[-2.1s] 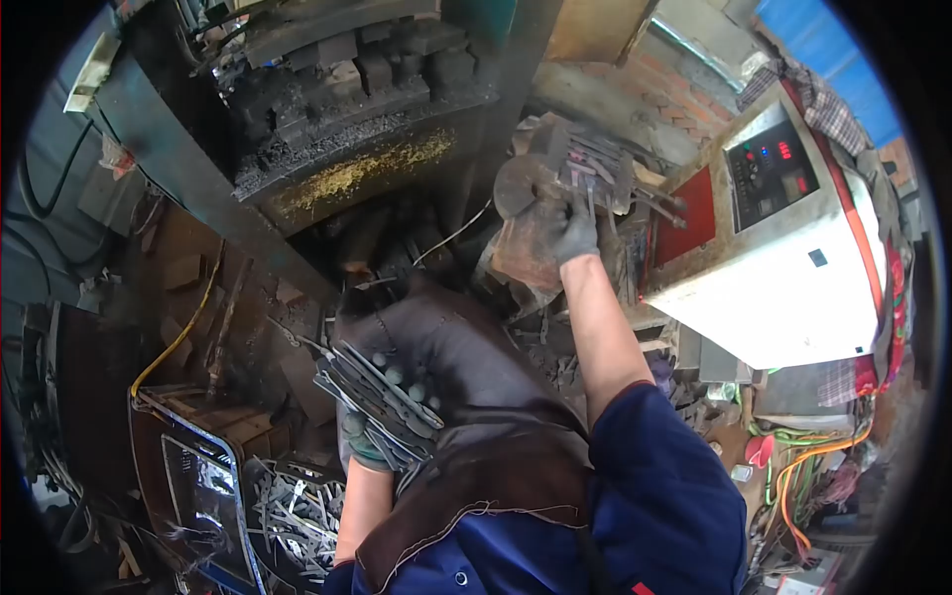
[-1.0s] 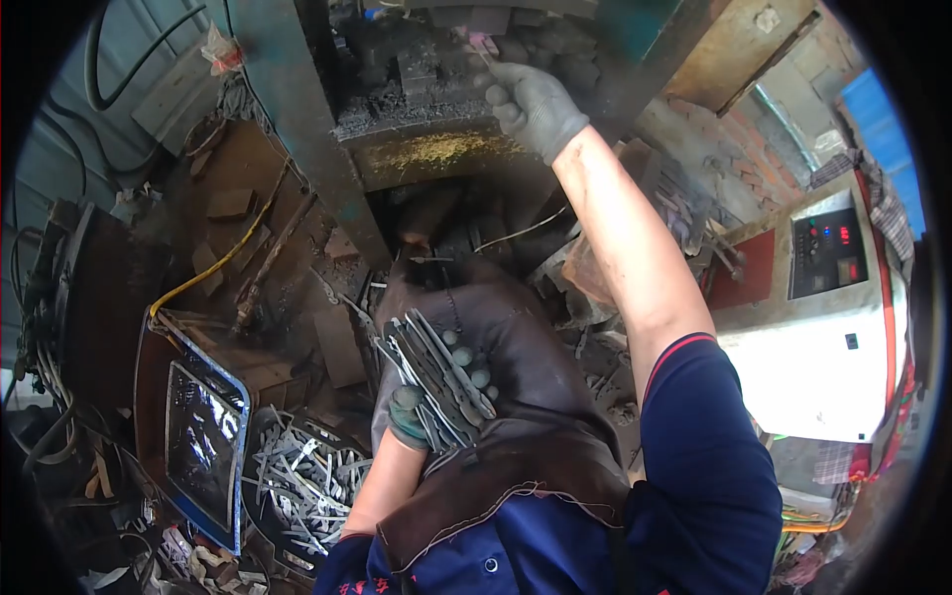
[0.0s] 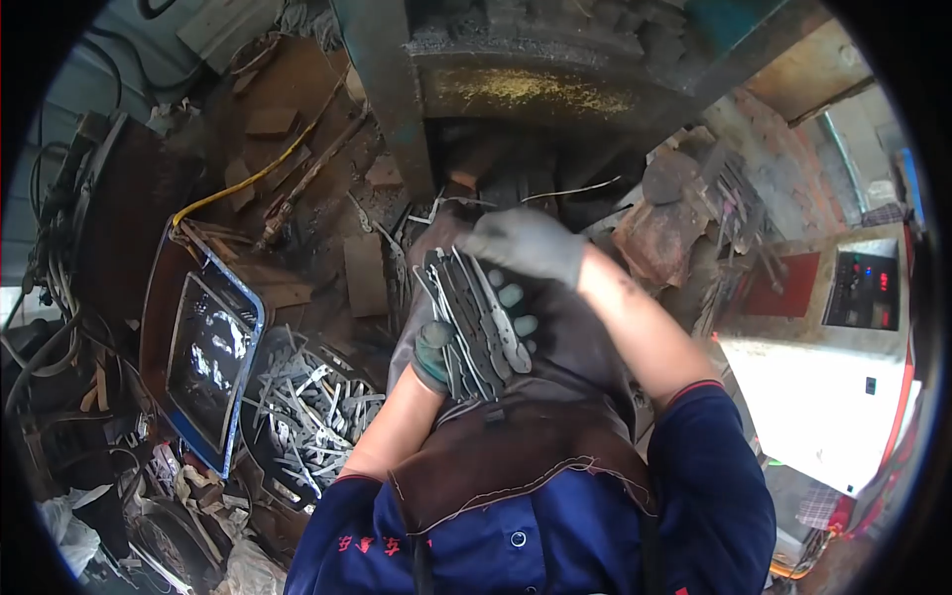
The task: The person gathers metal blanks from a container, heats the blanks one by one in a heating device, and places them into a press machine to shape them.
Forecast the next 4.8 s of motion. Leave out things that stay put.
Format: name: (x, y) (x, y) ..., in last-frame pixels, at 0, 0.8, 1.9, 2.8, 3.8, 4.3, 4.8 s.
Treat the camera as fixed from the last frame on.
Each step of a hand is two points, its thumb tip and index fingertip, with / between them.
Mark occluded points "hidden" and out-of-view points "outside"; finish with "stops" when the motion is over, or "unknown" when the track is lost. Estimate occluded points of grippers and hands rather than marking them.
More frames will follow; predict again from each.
bunch of flat metal blanks: (472, 323) (488, 332) (500, 340) (483, 316) (438, 285) (466, 298) (492, 300)
flat metal blank: hidden hidden hidden (598, 5) (591, 25) hidden hidden
flat metal blank: (500, 317) (524, 330) (539, 341) (706, 232) hidden hidden (713, 208)
left hand: (440, 321)/(499, 271) (466, 298)/(525, 279) (484, 306)/(537, 304) (458, 324)/(497, 273) (418, 291)/(469, 245) (442, 298)/(493, 261) (463, 310)/(504, 258)
right hand: (463, 248)/(481, 245) (491, 245)/(503, 254) (525, 266)/(524, 263) (698, 263)/(696, 249) (608, 69)/(593, 65) (638, 218)/(625, 206) (716, 258)/(710, 250)

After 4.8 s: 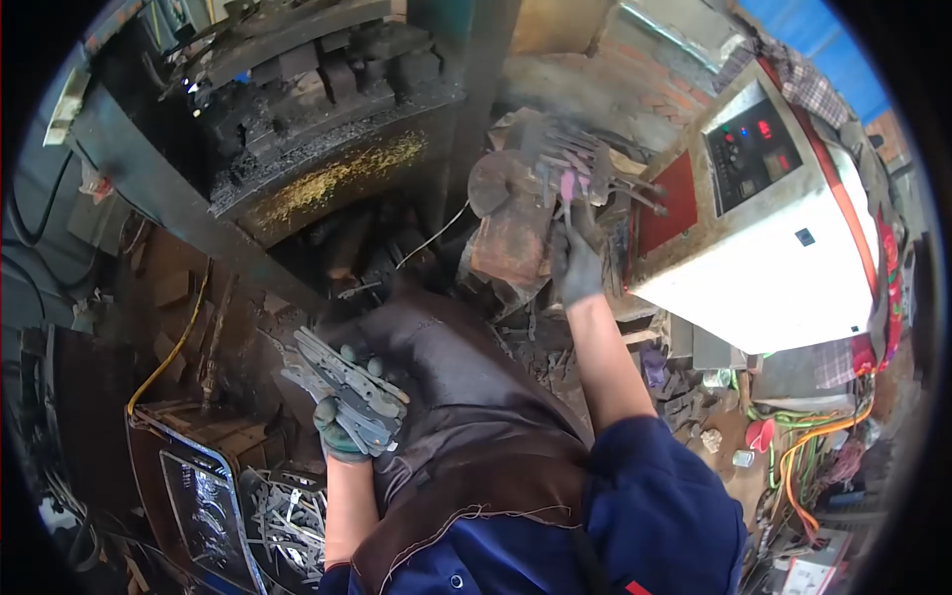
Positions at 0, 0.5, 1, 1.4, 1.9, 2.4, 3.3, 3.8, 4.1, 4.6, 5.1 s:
bunch of flat metal blanks: (350, 390) (334, 391) (328, 391) (330, 393) (342, 397) (350, 396) (331, 403) (341, 393) (353, 393) (349, 392) (346, 390)
flat metal blank: (567, 198) (320, 96) (294, 86) hidden hidden hidden (106, 487) hidden hidden hidden hidden
flat metal blank: hidden hidden hidden hidden hidden (590, 203) (590, 203) (590, 203) (590, 203) (594, 191) (502, 157)
flat metal blank: hidden hidden hidden (347, 377) (433, 231) (569, 199) hidden hidden (564, 193) stops
left hand: (327, 410)/(348, 350) (319, 410)/(342, 354) (310, 413)/(336, 352) (316, 411)/(341, 351) (323, 418)/(350, 353) (331, 416)/(356, 352) (320, 414)/(340, 356) (314, 387)/(353, 352) (330, 411)/(355, 351) unknown
right hand: (571, 227)/(561, 224) (354, 115)/(346, 130) (308, 96)/(303, 106) (306, 281)/(325, 297) (516, 243)/(498, 247) (575, 211)/(566, 211) (235, 319)/(233, 290) (585, 244)/(573, 234) (595, 221)/(568, 232) (585, 196)/(571, 205) (532, 212)/(520, 220)

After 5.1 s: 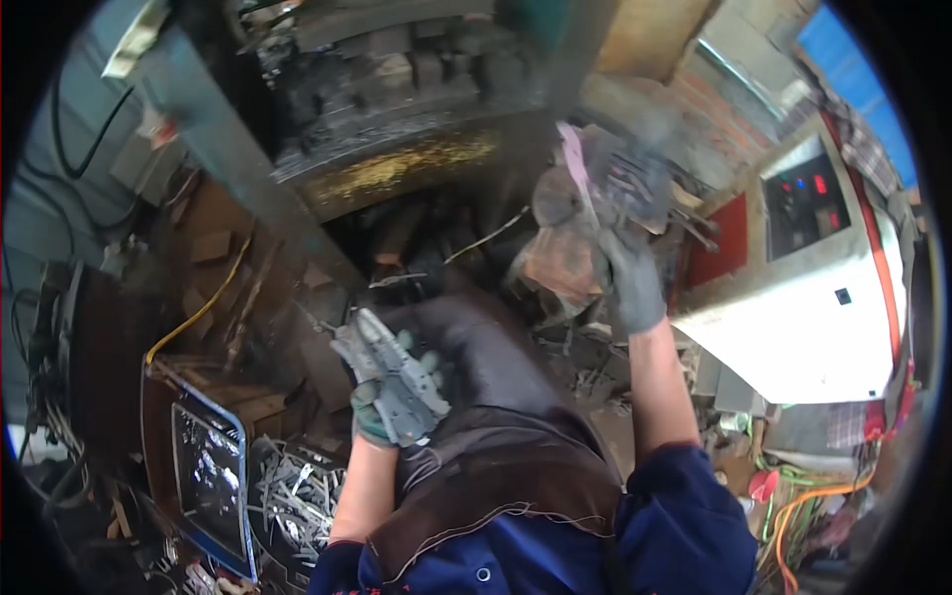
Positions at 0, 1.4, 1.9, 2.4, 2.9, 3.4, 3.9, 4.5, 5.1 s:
bunch of flat metal blanks: (391, 376) (377, 386) (399, 383) (387, 379) (373, 383) (386, 380) stops
flat metal blank: (579, 173) hidden hidden hidden (318, 163) hidden hidden hidden hidden
flat metal blank: hidden hidden hidden hidden hidden (599, 205) (494, 132) (388, 72) hidden
flat metal blank: hidden (434, 320) (642, 240) (643, 235) (644, 230) stops
left hand: (366, 392)/(406, 334) (386, 390)/(415, 344) (381, 397)/(402, 336) (372, 395)/(397, 335) (371, 382)/(393, 344) (365, 395)/(389, 337) (374, 392)/(397, 335) (368, 390)/(394, 332) (374, 394)/(404, 338)
right hand: (601, 231)/(587, 237) (456, 248)/(452, 262) (639, 278)/(631, 265) (550, 157)/(535, 170) (349, 228)/(341, 232) (589, 223)/(583, 224) (519, 213)/(498, 197) (394, 69)/(380, 87) (409, 273)/(419, 289)

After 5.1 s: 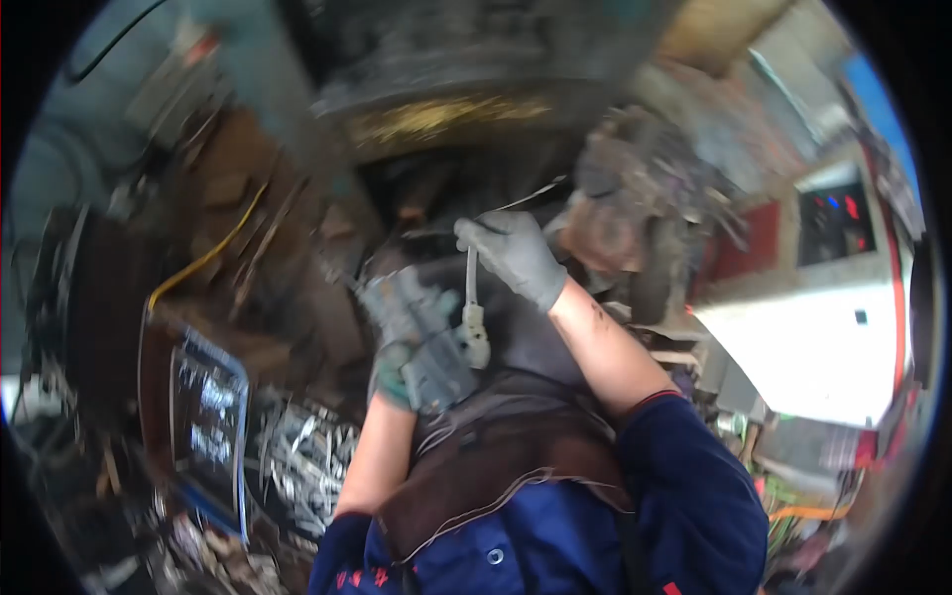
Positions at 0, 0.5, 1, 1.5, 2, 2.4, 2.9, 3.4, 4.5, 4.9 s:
bunch of flat metal blanks: (418, 338) (439, 337) (424, 334) (409, 338) (430, 333) (425, 333) (417, 334) (417, 336) (452, 341) (444, 338)
flat metal blank: (667, 198) (667, 198) (667, 198) (667, 198) (668, 197) (620, 129) (461, 11) hidden hidden hidden
flat metal blank: (473, 308) (646, 223) (648, 210) (650, 197) (651, 185) stops
flat metal blank: hidden hidden hidden hidden hidden hidden hidden hidden (567, 234) (665, 212)
left hand: (406, 350)/(439, 292) (425, 352)/(451, 289) (417, 327)/(442, 289) (400, 339)/(443, 289) (413, 345)/(439, 282) (411, 343)/(441, 285) (403, 346)/(432, 286) (405, 345)/(434, 281) (434, 354)/(456, 288) (423, 345)/(444, 285)
right hand: (459, 223)/(463, 241) (646, 261)/(642, 245) (611, 126)/(588, 136) (357, 193)/(350, 184) (658, 215)/(646, 216) (627, 190)/(612, 185) (466, 19)/(455, 29) (436, 205)/(444, 223) (598, 272)/(587, 276) (664, 233)/(659, 231)

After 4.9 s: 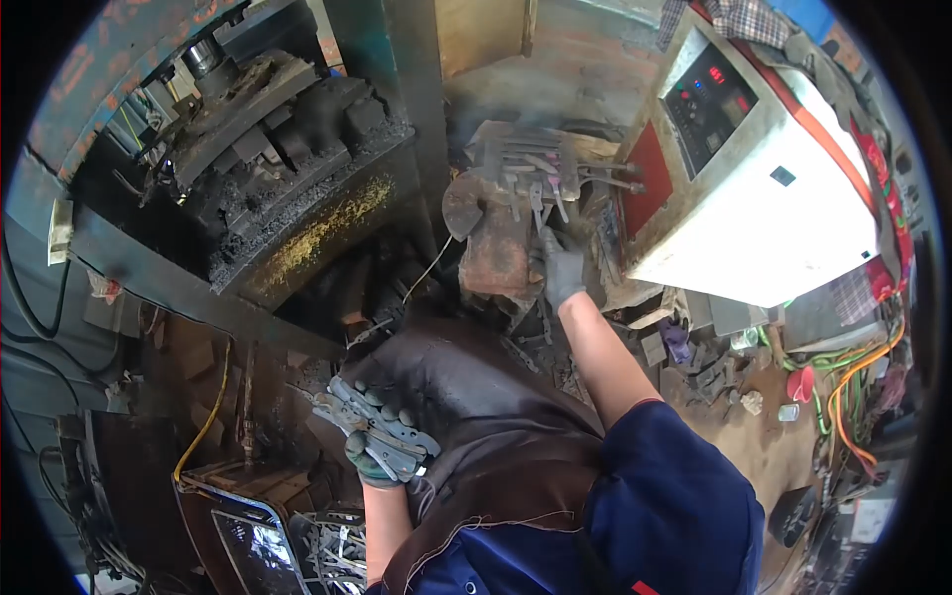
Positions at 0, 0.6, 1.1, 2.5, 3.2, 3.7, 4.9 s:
bunch of flat metal blanks: (375, 427) (366, 426) (349, 441) (357, 433) (348, 434) (353, 436) (364, 432)
flat metal blank: (559, 198) hidden hidden (315, 178) (261, 163) hidden hidden
flat metal blank: hidden hidden hidden hidden hidden (360, 424) (538, 209)
left hand: (358, 440)/(358, 386) (354, 440)/(358, 388) (343, 446)/(344, 395) (351, 443)/(350, 392) (339, 446)/(341, 393) (343, 443)/(348, 391) (359, 446)/(358, 390)
right hand: (545, 230)/(542, 230) (496, 202)/(493, 214) (325, 220)/(312, 229) (351, 206)/(342, 215) (263, 176)/(265, 181) (338, 387)/(359, 375) (547, 206)/(537, 214)

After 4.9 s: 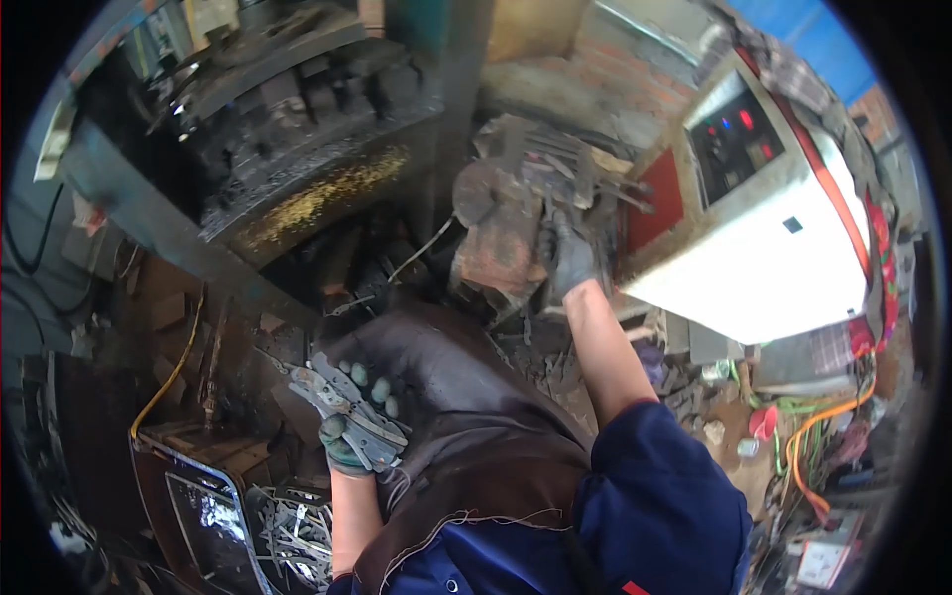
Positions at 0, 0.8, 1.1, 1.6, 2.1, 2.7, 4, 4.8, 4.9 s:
flat metal blank: hidden hidden (524, 190) (297, 123) (271, 116) hidden (295, 113) hidden hidden
left hand: (343, 425)/(346, 365) (328, 423)/(335, 366) (329, 423)/(336, 368) (329, 415)/(336, 366) (321, 408)/(332, 367) (326, 407)/(333, 363) (332, 417)/(334, 361) stops
right hand: (562, 208)/(550, 214) (242, 330)/(217, 276) (524, 197)/(518, 203) (325, 145)/(323, 152) (307, 102)/(298, 134) (371, 425)/(387, 406) (308, 112)/(302, 150) (523, 225)/(510, 224) (549, 223)/(537, 227)

